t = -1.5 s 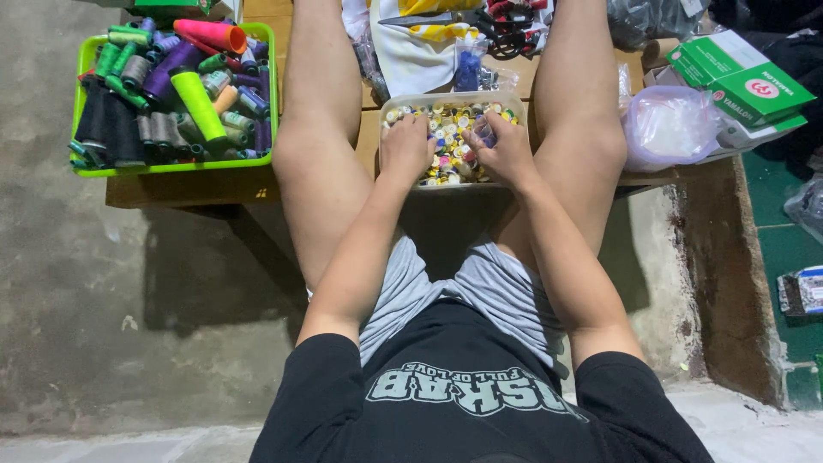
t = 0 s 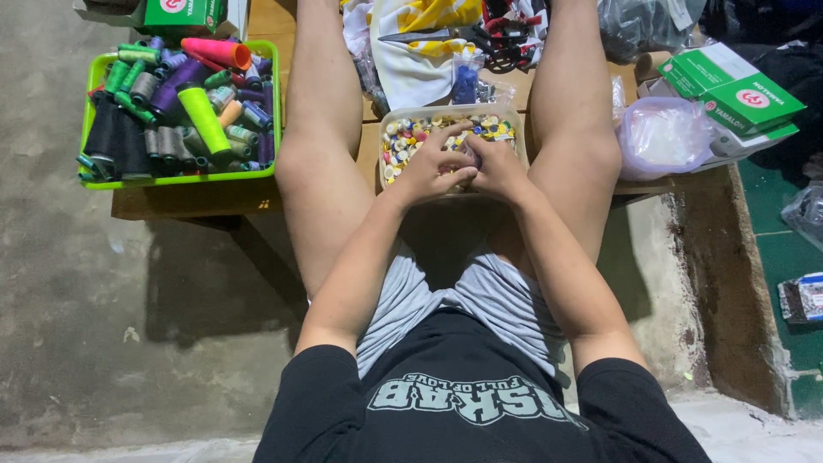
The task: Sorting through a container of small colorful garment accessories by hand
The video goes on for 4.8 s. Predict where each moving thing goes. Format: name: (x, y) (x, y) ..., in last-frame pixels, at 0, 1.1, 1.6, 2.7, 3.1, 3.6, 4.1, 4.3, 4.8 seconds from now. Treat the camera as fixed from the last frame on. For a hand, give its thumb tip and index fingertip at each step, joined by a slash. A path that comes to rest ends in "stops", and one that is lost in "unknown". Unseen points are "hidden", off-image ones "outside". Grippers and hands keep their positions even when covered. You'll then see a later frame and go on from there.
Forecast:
small clear plastic bag of blue buttons: (472, 154) (487, 141) (486, 141) (472, 153) (472, 157) (473, 153) (483, 142) stops
left hand: (474, 167)/(475, 163) (446, 166)/(448, 156) (417, 138)/(434, 122) (456, 139)/(459, 124) (470, 150)/(473, 143) (460, 146)/(458, 132) (454, 182)/(454, 175) (450, 172)/(452, 168) (428, 130)/(436, 126)
right hand: (463, 170)/(468, 156) (465, 142)/(480, 136) (464, 142)/(478, 138) (459, 161)/(466, 152) (464, 167)/(464, 149) (464, 159)/(464, 145) (464, 142)/(472, 138) stops

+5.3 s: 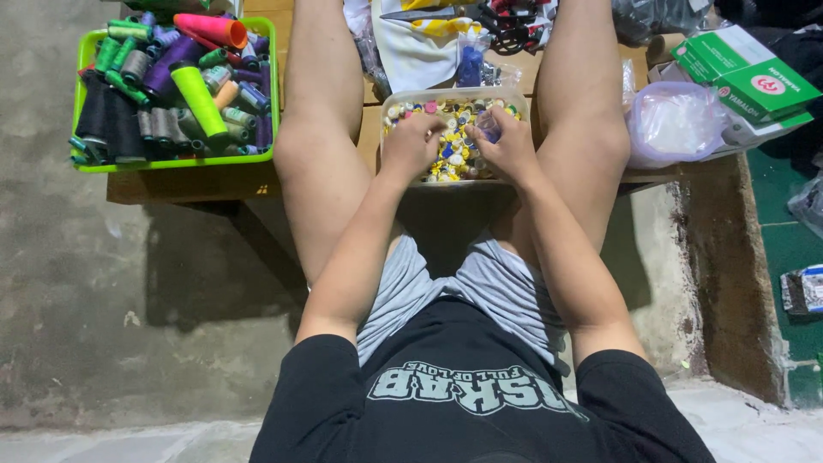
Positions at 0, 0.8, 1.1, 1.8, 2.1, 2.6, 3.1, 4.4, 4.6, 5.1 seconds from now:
small clear plastic bag of blue buttons: (489, 126) (488, 129) (488, 127) (475, 146) (490, 130) (486, 131) (485, 131) (480, 144) (479, 135) (510, 126)
left hand: (440, 131)/(442, 131) (450, 150)/(453, 140) (453, 158)/(456, 149) (468, 133)/(472, 127) (454, 132)/(458, 124) (451, 142)/(455, 130) (436, 126)/(452, 108) (495, 149)/(503, 136) (447, 143)/(448, 137) (447, 157)/(446, 148)
right hand: (468, 128)/(479, 123) (467, 128)/(479, 123) (466, 128)/(479, 123) (461, 156)/(467, 135) (467, 131)/(473, 125) (467, 134)/(477, 127) (464, 138)/(476, 125) (470, 141)/(476, 128) (469, 141)/(470, 132) (495, 129)/(508, 132)

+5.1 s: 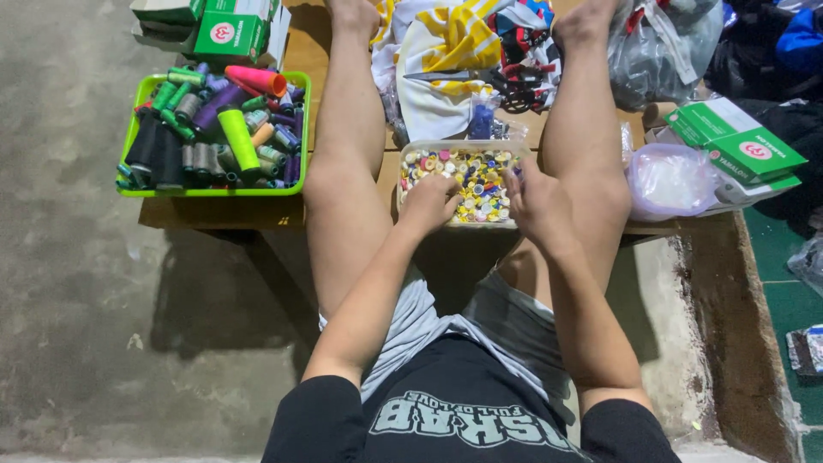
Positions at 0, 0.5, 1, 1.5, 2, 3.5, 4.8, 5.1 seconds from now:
small clear plastic bag of blue buttons: (517, 175) (490, 174) (489, 181) (488, 180) (488, 182) (510, 174) (505, 176) (503, 176)
left hand: (458, 200)/(457, 192) (456, 199)/(458, 193) (457, 192)/(460, 185) (467, 208)/(464, 191) (459, 194)/(460, 183) (440, 168)/(453, 158) (472, 184)/(471, 172) (474, 176)/(475, 163)
right hand: (503, 177)/(515, 180) (474, 173)/(484, 168) (473, 178)/(481, 176) (474, 180)/(481, 176) (474, 181)/(481, 177) (486, 174)/(499, 171) (487, 176)/(504, 173) (486, 175)/(503, 176)

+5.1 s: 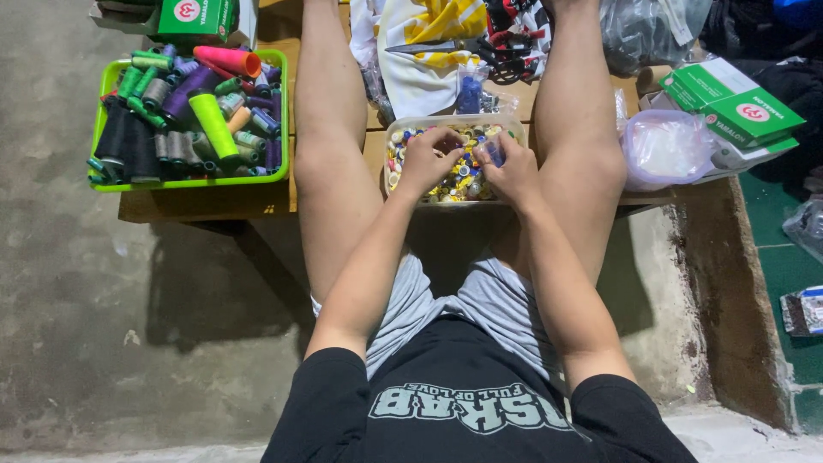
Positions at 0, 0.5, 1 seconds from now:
left hand: (463, 153)/(464, 140) (455, 135)/(454, 133) (450, 133)/(452, 125)

